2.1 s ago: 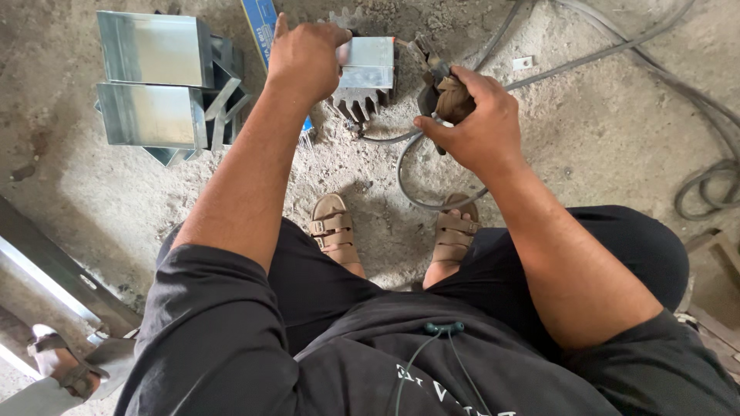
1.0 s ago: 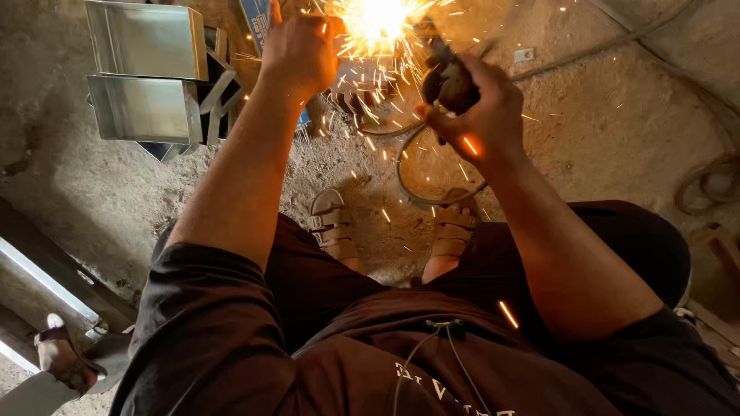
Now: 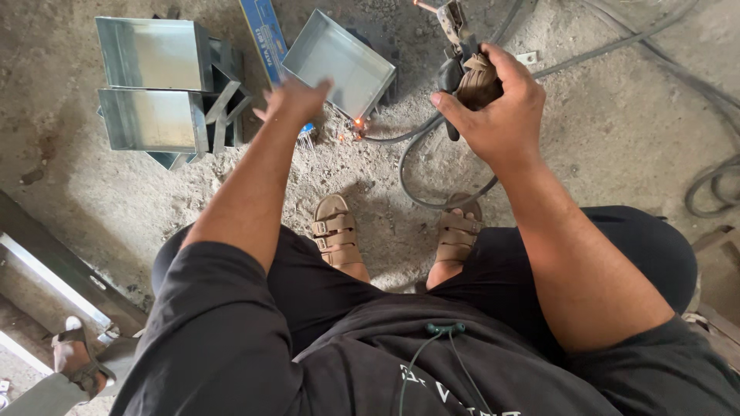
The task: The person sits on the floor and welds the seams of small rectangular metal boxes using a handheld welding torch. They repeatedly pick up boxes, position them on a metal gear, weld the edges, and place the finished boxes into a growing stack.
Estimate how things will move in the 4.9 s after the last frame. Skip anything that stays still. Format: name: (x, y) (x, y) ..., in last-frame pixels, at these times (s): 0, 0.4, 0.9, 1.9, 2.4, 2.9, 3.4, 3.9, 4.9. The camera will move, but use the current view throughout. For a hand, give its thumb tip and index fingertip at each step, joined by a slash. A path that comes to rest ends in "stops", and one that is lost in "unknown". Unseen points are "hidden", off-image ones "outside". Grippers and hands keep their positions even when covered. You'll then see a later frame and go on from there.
welding electrode holder: (468, 65) (464, 72) (443, 93) (438, 95) (455, 114) (459, 77) (461, 77) (443, 86) (439, 88)
rectangular sheet metal box: (339, 65) (341, 66) (353, 60) (352, 61) (347, 51) (343, 40) (350, 66) (359, 60) hidden
left hand: (327, 86)/(280, 73) (316, 72)/(316, 35) (328, 77)/(330, 40) (331, 69)/(323, 37) unknown
right hand: (436, 98)/(479, 52) (432, 104)/(478, 54) (420, 132)/(453, 74) (415, 131)/(444, 72) (433, 136)/(449, 124) (430, 110)/(472, 59) (432, 108)/(473, 58) (414, 123)/(449, 71) (418, 121)/(448, 74)

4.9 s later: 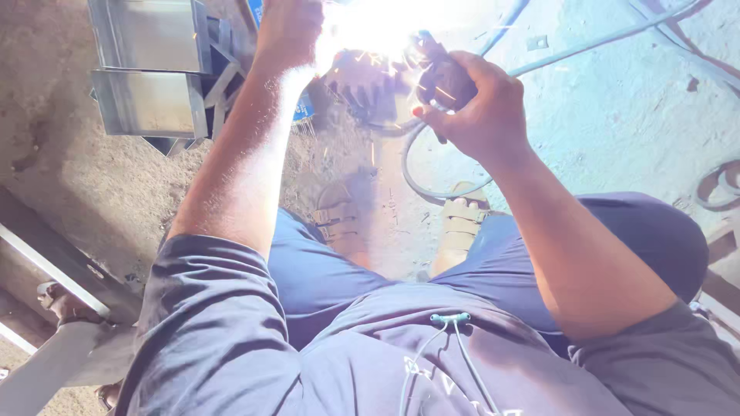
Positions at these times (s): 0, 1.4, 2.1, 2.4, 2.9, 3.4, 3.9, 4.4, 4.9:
welding electrode holder: (439, 74) (441, 78) (472, 48) (478, 30) (489, 32) (453, 42) (456, 44) (463, 49) (455, 49)
rectangular sheet metal box: hidden (358, 52) (356, 50) outside outside outside hidden hidden hidden
rectangular sheet metal box: (148, 35) (148, 35) (148, 35) (148, 35) (148, 35) (141, 52) (247, 14) (328, 64) (337, 67)
right hand: (417, 110)/(449, 58) (414, 112)/(440, 55) (441, 73)/(466, 35) (444, 61)/(478, 14) (457, 63)/(490, 23) (429, 75)/(454, 37) (430, 74)/(463, 31) (434, 80)/(469, 30) (424, 77)/(466, 25)

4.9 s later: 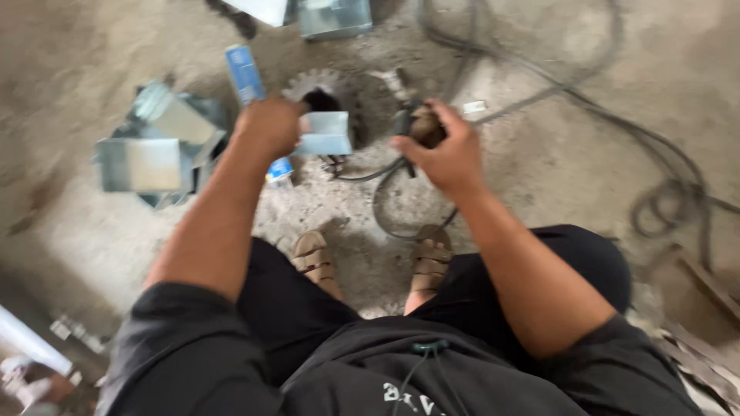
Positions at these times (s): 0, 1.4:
welding electrode holder: (416, 118) (399, 143)
rectangular sheet metal box: (320, 133) (324, 117)
left hand: (290, 137)/(297, 121) (301, 135)/(296, 105)
right hand: (393, 140)/(424, 100) (383, 174)/(404, 127)

